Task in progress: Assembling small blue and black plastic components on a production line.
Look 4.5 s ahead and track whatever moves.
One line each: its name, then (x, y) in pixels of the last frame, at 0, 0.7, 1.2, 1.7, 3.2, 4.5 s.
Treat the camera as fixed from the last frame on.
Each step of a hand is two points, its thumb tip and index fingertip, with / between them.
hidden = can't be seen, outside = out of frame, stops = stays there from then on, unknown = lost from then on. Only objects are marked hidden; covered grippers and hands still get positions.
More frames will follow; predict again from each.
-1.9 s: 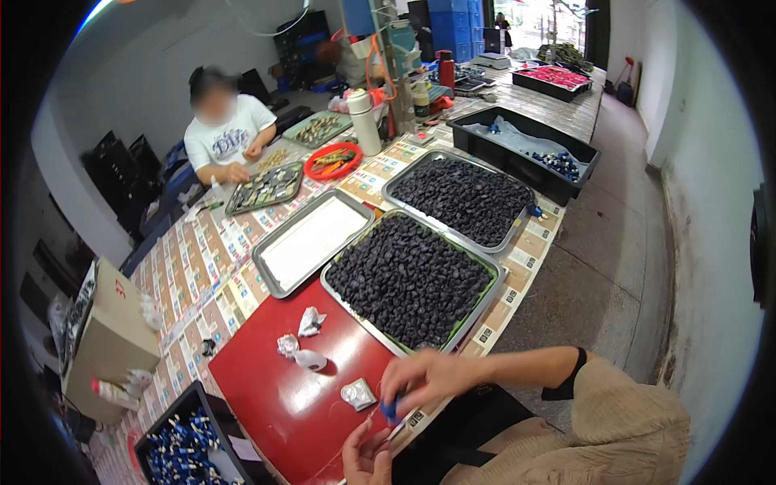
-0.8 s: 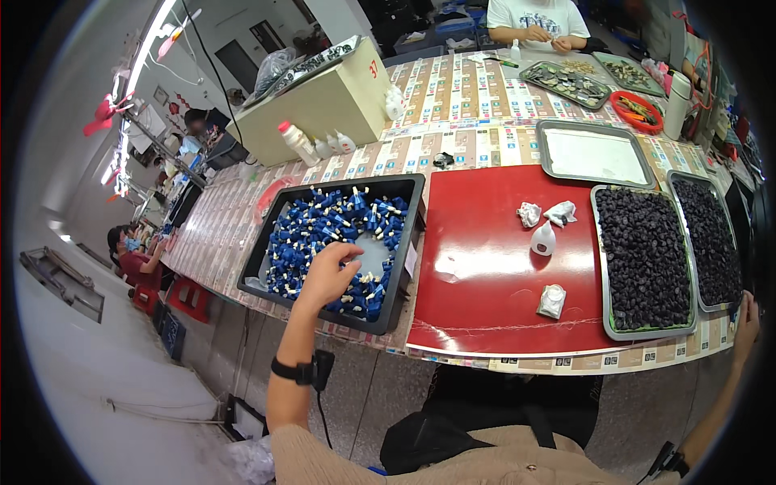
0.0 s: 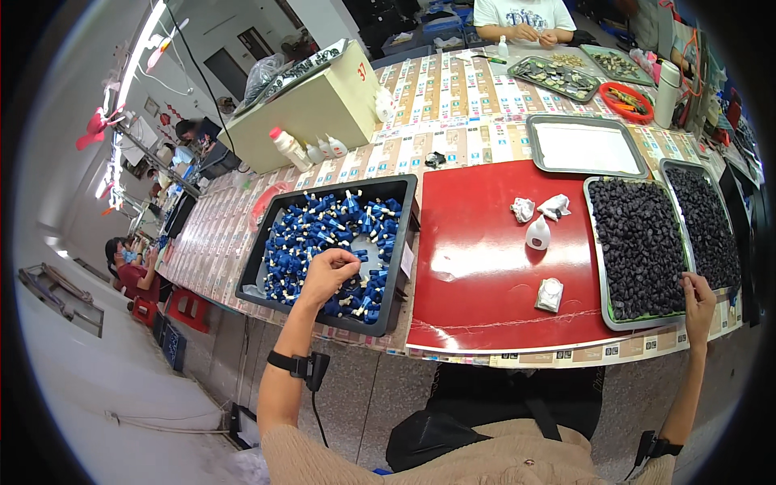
blue plastic figurine body: (353, 257) (383, 317) (501, 354) (510, 338) stops
small black plastic piece: hidden hidden hidden (598, 294) (562, 284) (564, 301)
left hand: (361, 268)/(359, 266) (378, 317)/(380, 300) (496, 359)/(507, 342) (506, 343)/(518, 325) (505, 348)/(515, 331) (509, 350)/(516, 330)
right hand: (689, 281)/(687, 275) (643, 270)/(641, 263) (630, 261)/(628, 252) (604, 295)/(599, 286) (568, 284)/(565, 283) (569, 302)/(569, 301)

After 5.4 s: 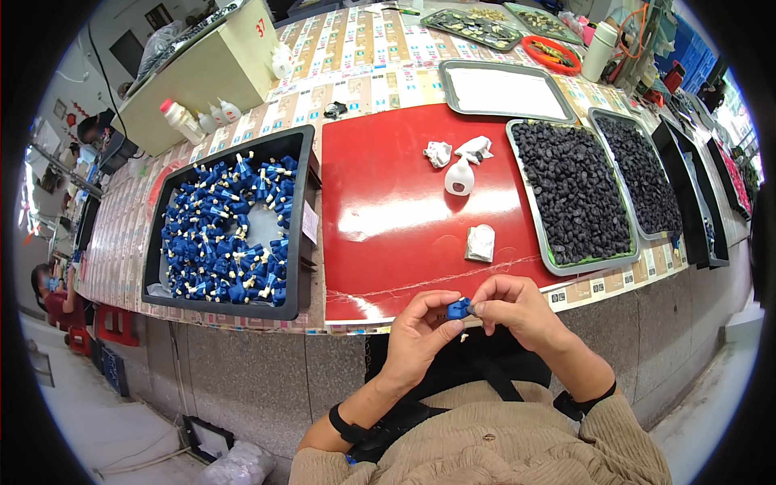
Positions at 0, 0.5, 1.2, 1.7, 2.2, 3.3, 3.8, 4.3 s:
blue plastic figurine body: (457, 310) (458, 318) (429, 313) (442, 306) (434, 306) (441, 311) (441, 309) hidden
small black plastic piece: (472, 308) (473, 319) hidden hidden hidden (452, 310) (452, 309) hidden
small black plastic piece: hidden hidden hidden hidden (637, 198) (501, 243) (491, 232) (490, 230)
left hand: (460, 324)/(457, 297) (460, 332)/(458, 304) (428, 321)/(434, 302) (437, 313)/(444, 295) (436, 313)/(441, 295) (441, 320)/(442, 299) (441, 320)/(444, 298) unknown
right hand: (477, 307)/(474, 305) (477, 317)/(478, 316) (589, 218)/(585, 211) (639, 195)/(641, 192) (640, 199)/(641, 195) (508, 242)/(502, 235) (500, 232)/(496, 229) (498, 231)/(496, 228)

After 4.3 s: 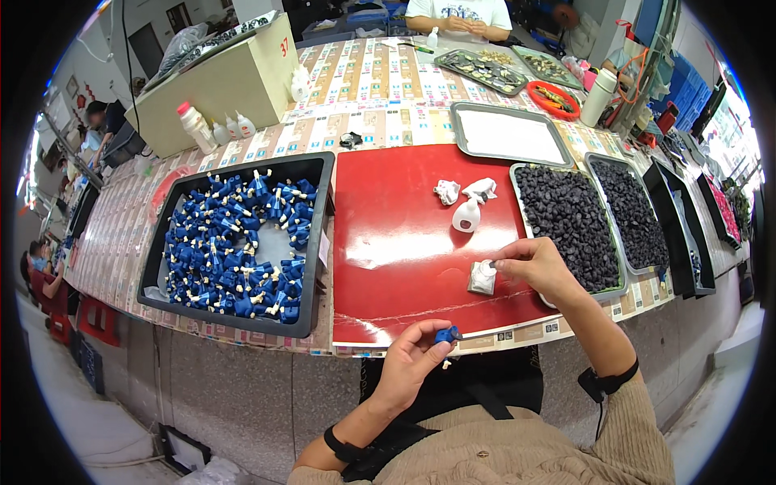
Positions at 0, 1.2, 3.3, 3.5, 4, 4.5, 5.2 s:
blue plastic figurine body: hidden (458, 340) (579, 243) (664, 228) (701, 273) hidden hidden
small black plastic piece: (492, 264) (473, 332) hidden hidden hidden hidden hidden
right hand: (500, 266)/(497, 263) (481, 330)/(474, 326) (586, 259)/(588, 243) (662, 238)/(670, 233) (700, 279)/(708, 269) unknown

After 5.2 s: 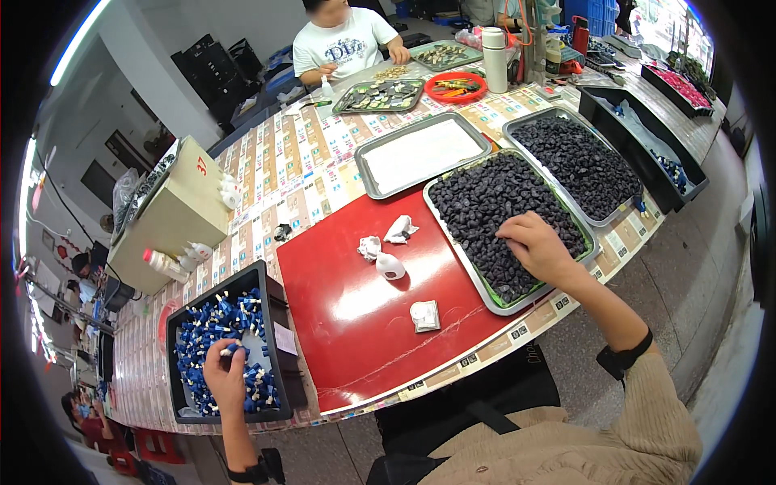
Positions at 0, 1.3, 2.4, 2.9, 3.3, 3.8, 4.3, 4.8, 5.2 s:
blue plastic figurine body: (232, 352) (411, 368) (411, 368) (411, 371) (413, 370) (418, 368) (425, 371) (426, 373) (405, 380)
small black plastic piece: hidden (449, 318) (429, 302) (434, 304) (440, 308) (429, 365) (435, 368) (438, 370) (415, 382)
left hand: (243, 353)/(238, 344) (411, 369)/(407, 361) (405, 376)/(409, 351) (407, 378)/(411, 355) (410, 378)/(414, 356) (423, 379)/(418, 356) (429, 381)/(423, 358) (432, 384)/(425, 361) (409, 389)/(405, 368)
right hand: (512, 241)/(503, 235) (453, 321)/(448, 311) (434, 301)/(433, 298) (437, 300)/(438, 299) (441, 305)/(443, 304) (434, 362)/(431, 359) (438, 363)/(438, 363) (441, 365)/(442, 366) (476, 321)/(468, 313)

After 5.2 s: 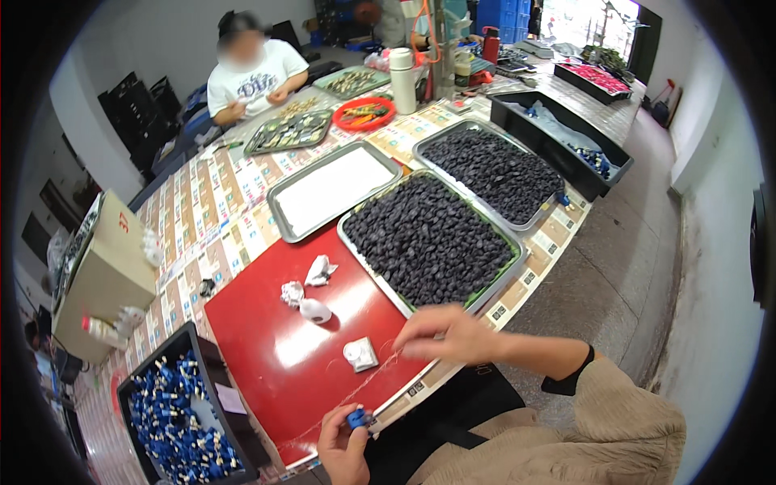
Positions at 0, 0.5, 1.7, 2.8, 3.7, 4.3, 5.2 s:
blue plastic figurine body: (358, 420) (343, 416) (348, 419) (353, 418) (355, 415) (366, 415) (373, 412)
small black plastic piece: hidden hidden (420, 303) (362, 338) (372, 355) (373, 404) hidden
left hand: (364, 427)/(355, 407) (345, 423)/(341, 405) (352, 426)/(343, 407) (355, 425)/(348, 406) (358, 425)/(348, 404) (373, 425)/(359, 401) (378, 422)/(364, 402)
right hand: (414, 349)/(405, 342) (507, 180)/(503, 175) (426, 296)/(418, 296) (364, 336)/(368, 334) (375, 354)/(377, 352) (376, 402)/(376, 401) (381, 400)/(372, 399)

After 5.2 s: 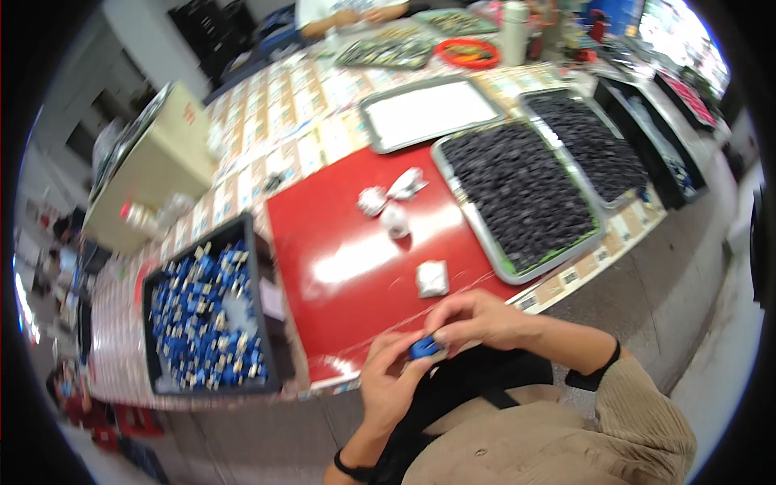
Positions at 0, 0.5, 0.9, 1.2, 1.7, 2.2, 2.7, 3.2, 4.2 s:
blue plastic figurine body: (424, 348) (532, 197) (667, 168) hidden hidden hidden hidden hidden hidden
blue plastic figurine body: hidden hidden hidden hidden hidden hidden (251, 359) (388, 359) (409, 345)
small black plastic piece: hidden hidden hidden hidden hidden hidden hidden (491, 222) (458, 281)
left hand: (425, 361)/(417, 336) (382, 363)/(375, 335) (242, 379)/(239, 364) (236, 361)/(229, 348) (257, 321)/(255, 300) (254, 323)/(251, 310) (251, 366)/(245, 349) (380, 359)/(387, 343) (408, 351)/(406, 334)
right hand: (438, 337)/(428, 334) (550, 203)/(549, 188) (667, 173)/(670, 164) unknown

